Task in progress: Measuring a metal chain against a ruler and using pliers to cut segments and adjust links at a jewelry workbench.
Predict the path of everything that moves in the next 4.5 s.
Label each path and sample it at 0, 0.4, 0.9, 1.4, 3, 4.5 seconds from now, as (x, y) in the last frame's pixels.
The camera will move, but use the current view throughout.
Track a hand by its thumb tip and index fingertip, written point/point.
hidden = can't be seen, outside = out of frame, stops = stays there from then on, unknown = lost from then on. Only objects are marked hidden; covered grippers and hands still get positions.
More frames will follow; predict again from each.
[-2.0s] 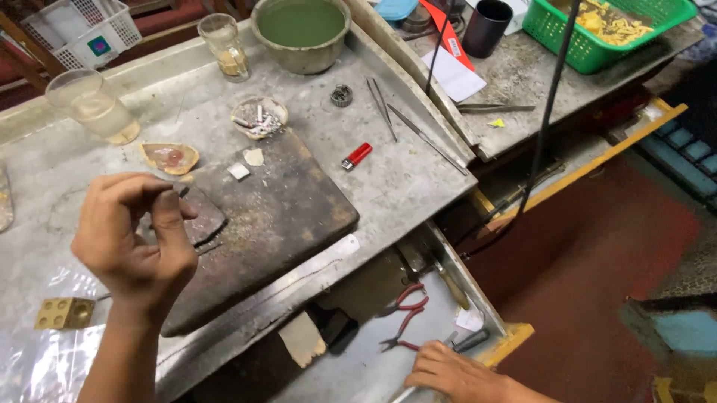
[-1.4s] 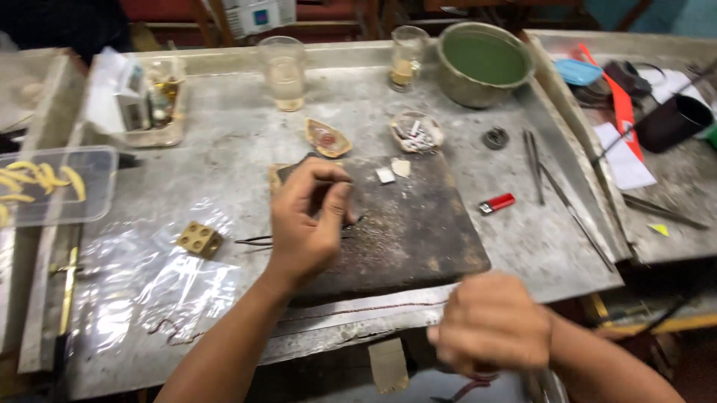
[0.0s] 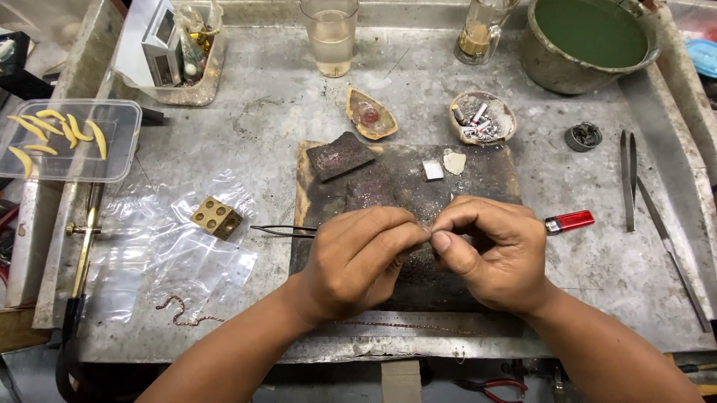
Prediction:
left hand: (415, 240)/(426, 236) (425, 237)/(432, 233) (419, 237)/(426, 230) (414, 239)/(423, 230) (425, 220)/(443, 198) (424, 241)/(424, 229)
right hand: (436, 230)/(433, 241) (442, 225)/(438, 243) (442, 228)/(444, 240) (446, 224)/(448, 231) unknown

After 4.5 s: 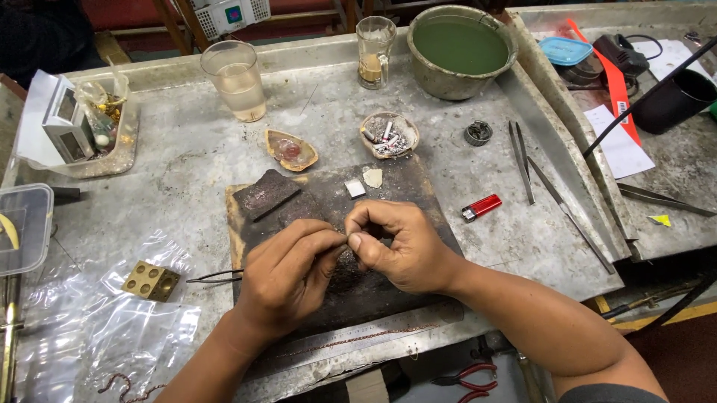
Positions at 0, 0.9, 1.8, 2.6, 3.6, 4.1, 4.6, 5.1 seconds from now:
thin copper chain: (308, 349) (308, 349) (308, 349) (308, 349) (246, 364) (345, 255) (358, 180) (339, 172)
small metal wire ring: (346, 240) (347, 241) (345, 245) hidden hidden hidden hidden (143, 192)
left hand: (340, 248)/(340, 238) (340, 247)/(341, 240) (335, 242)/(341, 242) (265, 220)/(276, 216) (140, 199)/(169, 198) (320, 247)/(325, 252) (229, 207)/(229, 210) (137, 194)/(138, 198)
right hand: (351, 236)/(354, 246) (349, 237)/(352, 249) (350, 237)/(354, 249) (344, 254)/(353, 250) (353, 334)/(355, 328) (374, 228)/(379, 223) (488, 126)/(489, 135) (516, 107)/(506, 129)

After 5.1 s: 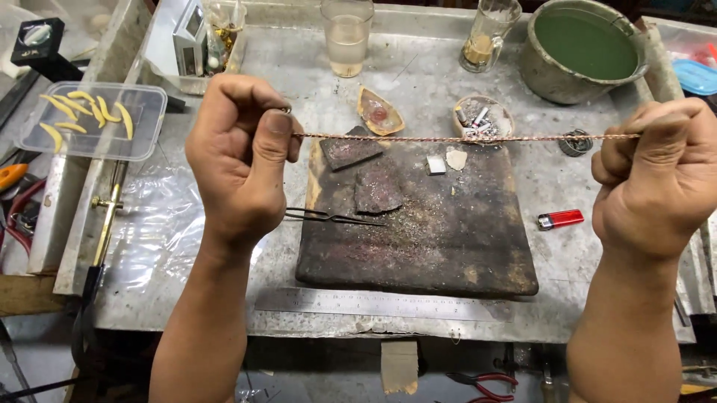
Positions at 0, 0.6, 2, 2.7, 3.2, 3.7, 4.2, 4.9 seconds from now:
thin copper chain: (459, 139) (438, 146) (421, 152) (436, 147) (429, 148) (425, 149) (421, 152) (417, 158)
small metal wire ring: (287, 110) (260, 104) (243, 103) hidden hidden hidden hidden hidden
left hand: (282, 110)/(281, 114) (253, 105)/(253, 108) (235, 104)/(238, 104) (251, 114)/(259, 119) (243, 119)/(253, 127) (233, 118)/(244, 126) (232, 120)/(238, 127) (229, 122)/(229, 129)
right hand: (675, 115)/(642, 139) (620, 134)/(613, 144) (571, 171)/(592, 159) (588, 164)/(607, 157) (580, 167)/(611, 160) (567, 169)/(604, 164) (562, 176)/(601, 168) (566, 184)/(599, 175)

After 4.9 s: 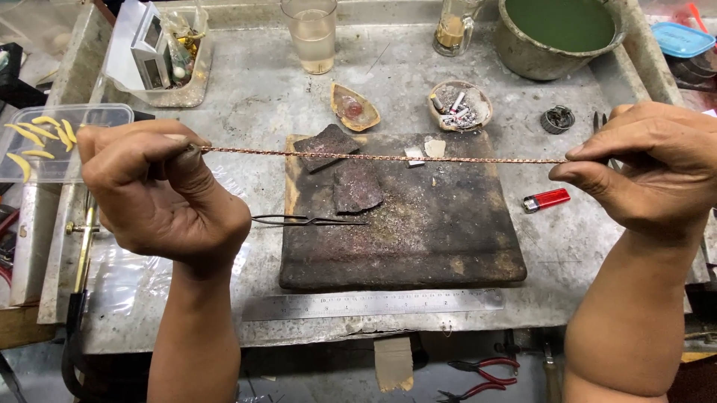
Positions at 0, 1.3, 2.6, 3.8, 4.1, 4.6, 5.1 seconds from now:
thin copper chain: (381, 158) (388, 176) (395, 250) (416, 215) (415, 209) stops
left hand: (172, 141)/(175, 148) (174, 185)/(172, 195) (381, 211)/(393, 212) (367, 204)/(374, 201) (353, 197)/(358, 196) stops
right hand: (545, 167)/(578, 154) (555, 176)/(591, 159) (414, 257)/(415, 218) (448, 217)/(449, 212) (463, 210)/(463, 203) (464, 209)/(463, 203) (468, 207)/(464, 204)

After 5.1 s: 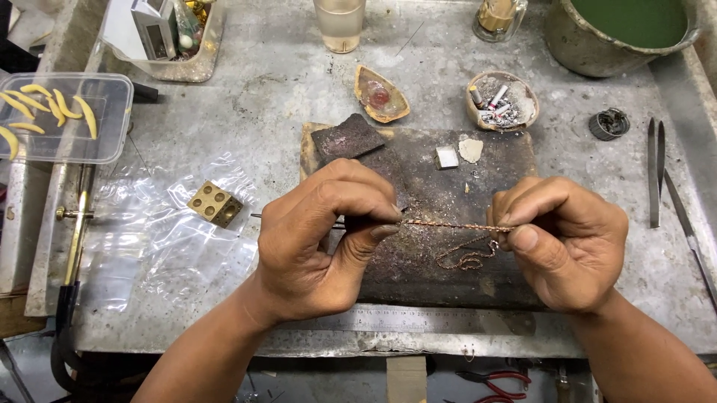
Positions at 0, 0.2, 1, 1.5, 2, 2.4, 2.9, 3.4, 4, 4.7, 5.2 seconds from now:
thin copper chain: (457, 225) (457, 228) (458, 248) (458, 257) stops
green-handled cutters: hidden hidden (699, 279) (625, 267) (575, 370) outside outside outside outside outside (669, 302)
small metal wire ring: hidden hidden hidden hidden hidden (459, 378) (462, 375) (460, 370) (466, 358) (469, 354) hidden
left hand: (389, 225)/(392, 215) (391, 227)/(391, 217) (369, 239)/(380, 238) (427, 257)/(423, 260) (439, 322)/(435, 320) (451, 372)/(451, 362) (456, 373)/(453, 363) (454, 362)/(453, 357) (464, 354)/(454, 354) (466, 346)/(459, 345) (437, 274)/(439, 276)
right hand: (519, 234)/(510, 227) (522, 234)/(511, 228) (438, 262)/(445, 241) (617, 278)/(644, 256) (529, 353)/(540, 330) outside outside/(445, 390) (435, 401)/(452, 390) (444, 367)/(481, 402) (436, 375)/(458, 389) (650, 301)/(698, 299)

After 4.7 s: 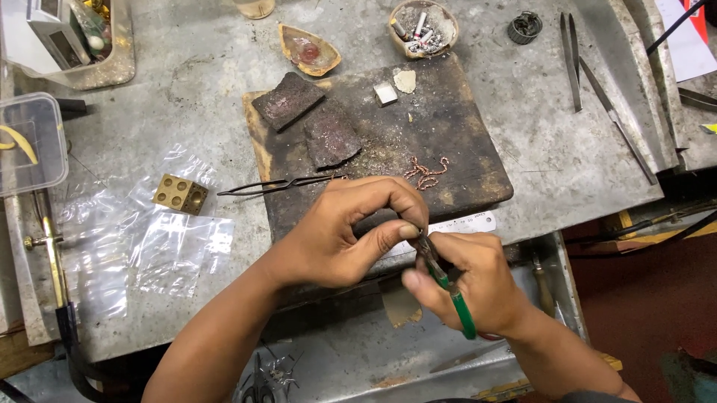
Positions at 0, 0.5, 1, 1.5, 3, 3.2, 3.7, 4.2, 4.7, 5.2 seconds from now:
green-handled cutters: (447, 287) (597, 168) stops
red-handled flat pliers: (482, 287) (482, 287) (482, 287) (468, 292) outside (456, 400) stops
small metal wire ring: (420, 232) hidden hidden hidden outside outside outside outside outside outside
left hand: (414, 224)/(413, 230) (380, 176)/(383, 179) (322, 131)/(328, 134) unknown
right hand: (411, 271)/(434, 279) (581, 172)/(617, 159) (584, 215)/(585, 215) (495, 295)/(480, 291) (468, 391)/(443, 382) (473, 395)/(447, 378) (473, 389)/(449, 378) (468, 368)/(441, 379) stops

